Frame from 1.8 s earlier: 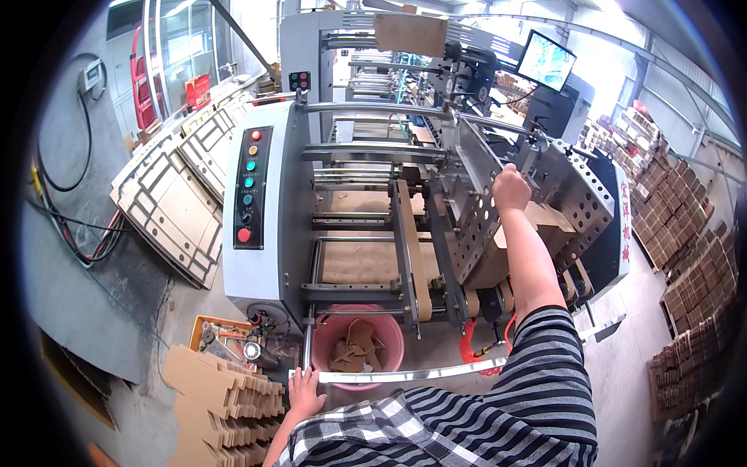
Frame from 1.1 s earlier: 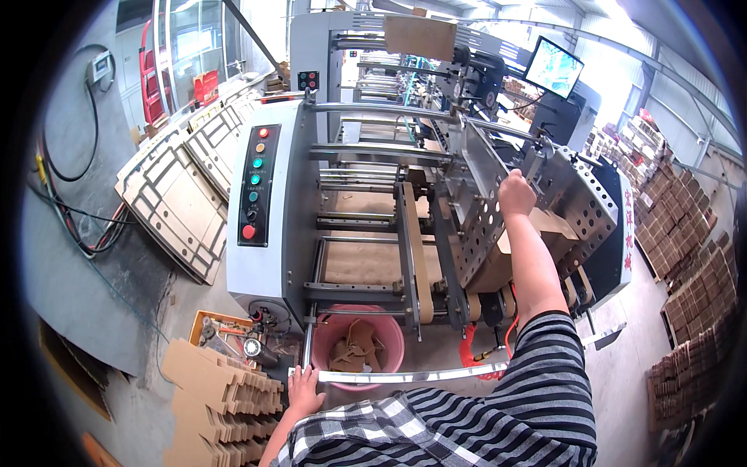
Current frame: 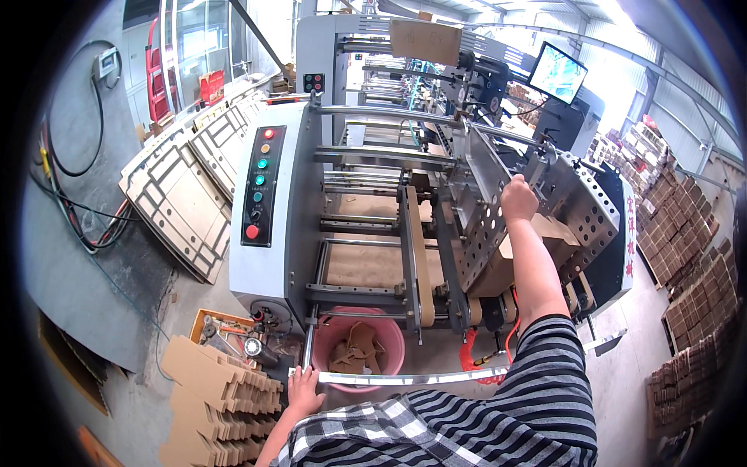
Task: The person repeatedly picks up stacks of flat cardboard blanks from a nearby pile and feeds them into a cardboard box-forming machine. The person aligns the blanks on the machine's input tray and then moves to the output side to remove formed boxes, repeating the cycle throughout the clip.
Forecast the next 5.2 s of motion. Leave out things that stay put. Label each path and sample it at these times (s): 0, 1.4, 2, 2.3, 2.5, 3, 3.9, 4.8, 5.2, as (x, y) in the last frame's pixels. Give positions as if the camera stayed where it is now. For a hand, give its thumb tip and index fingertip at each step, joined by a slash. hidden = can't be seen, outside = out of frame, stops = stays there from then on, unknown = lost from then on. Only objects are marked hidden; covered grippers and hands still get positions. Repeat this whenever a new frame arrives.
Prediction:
stack of flat cardboard blanks: (195, 396) (195, 396) (195, 396) (195, 396) (195, 396) (195, 396) (215, 409) stops
left hand: (324, 397)/(316, 371) (324, 397)/(317, 371) (325, 397)/(317, 372) (324, 397)/(317, 374) (322, 398)/(314, 375) (262, 412)/(246, 396) (187, 463)/(189, 462) (186, 465)/(188, 461) outside

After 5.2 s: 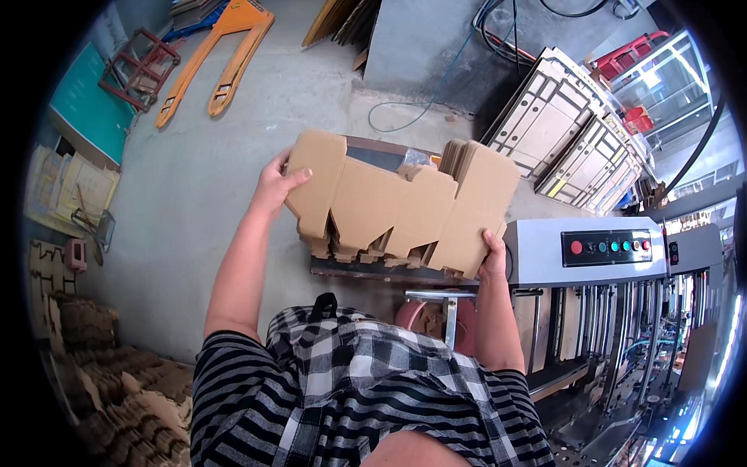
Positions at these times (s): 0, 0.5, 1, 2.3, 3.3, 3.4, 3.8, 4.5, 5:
stack of flat cardboard blanks: (394, 205) (400, 202) (403, 209) (411, 200) stops
left hand: (312, 171)/(301, 145) (313, 202)/(297, 148) (313, 218)/(296, 151) (396, 226)/(399, 163) (407, 230)/(400, 170) stops
right hand: (487, 230)/(480, 220) (481, 246)/(485, 225) (478, 256)/(481, 236) (475, 250)/(479, 227) (486, 259)/(490, 228) (516, 247)/(531, 215) (492, 254)/(504, 210) (506, 247)/(540, 203) (481, 248)/(486, 231)

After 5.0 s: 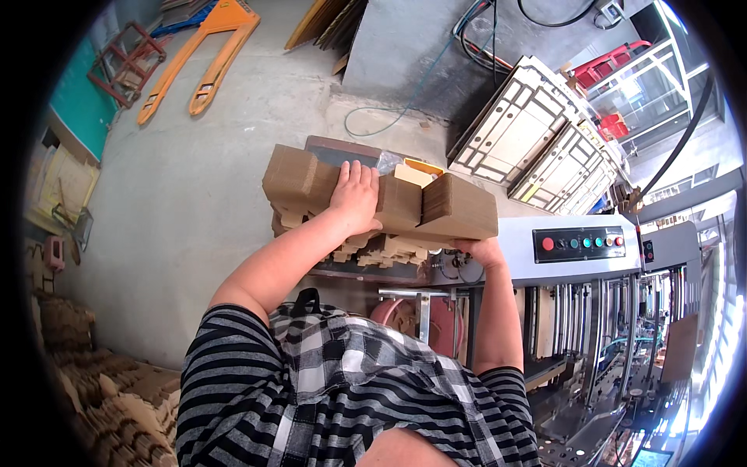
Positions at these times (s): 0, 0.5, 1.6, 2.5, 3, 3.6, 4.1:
left hand: (376, 223)/(372, 169) (373, 221)/(370, 180) (377, 221)/(372, 172) (377, 221)/(374, 173) (375, 223)/(374, 173) (379, 218)/(375, 179) (349, 204)/(355, 157)
right hand: (452, 243)/(457, 226) (450, 243)/(455, 224) (420, 205)/(422, 202) (431, 207)/(432, 200) (495, 294)/(495, 293) (391, 206)/(394, 164) (397, 211)/(399, 187)

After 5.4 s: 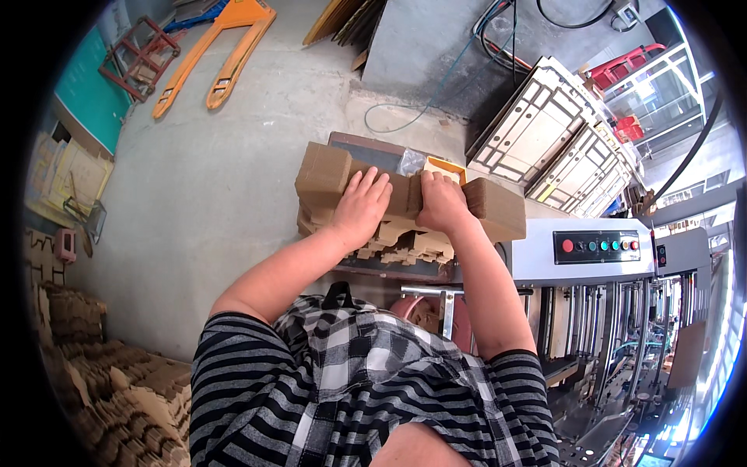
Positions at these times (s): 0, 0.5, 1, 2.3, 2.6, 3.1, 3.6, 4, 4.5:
stack of flat cardboard blanks: (405, 196) (406, 195) (409, 198) (557, 210) (610, 360) outside outside outside outside
left hand: (379, 205)/(388, 184) (379, 212)/(392, 188) (388, 217)/(403, 169) (464, 326)/(490, 309) (464, 317)/(483, 312) (487, 373)/(503, 370) (484, 401)/(502, 397) (472, 398)/(492, 394) (469, 399)/(489, 397)
right hand: (427, 210)/(428, 185) (426, 212)/(428, 185) (427, 212)/(428, 185) (535, 261)/(566, 233) (591, 384)/(602, 360) outside outside outside outside

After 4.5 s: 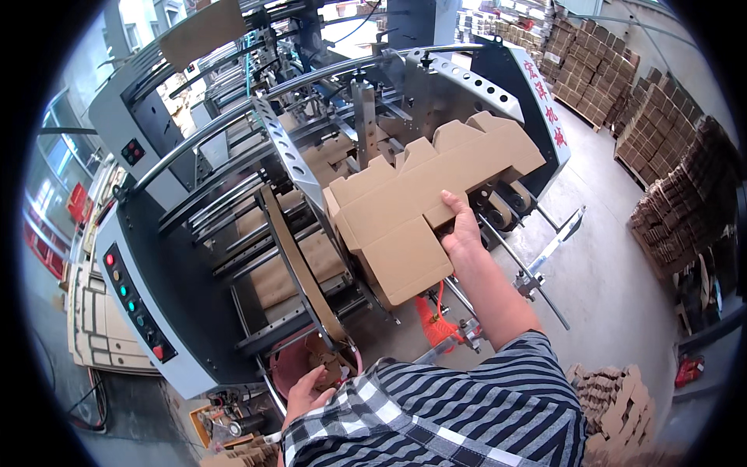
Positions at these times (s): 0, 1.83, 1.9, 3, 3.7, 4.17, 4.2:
stack of flat cardboard blanks: (420, 196) (411, 207) (411, 207) (404, 188) (393, 185) stops
right hand: (444, 191)/(441, 190) (442, 201)/(437, 205) (443, 202)/(439, 207) (429, 179)/(430, 186) (411, 176)/(411, 180) (409, 175)/(409, 188) (409, 176)/(412, 191)

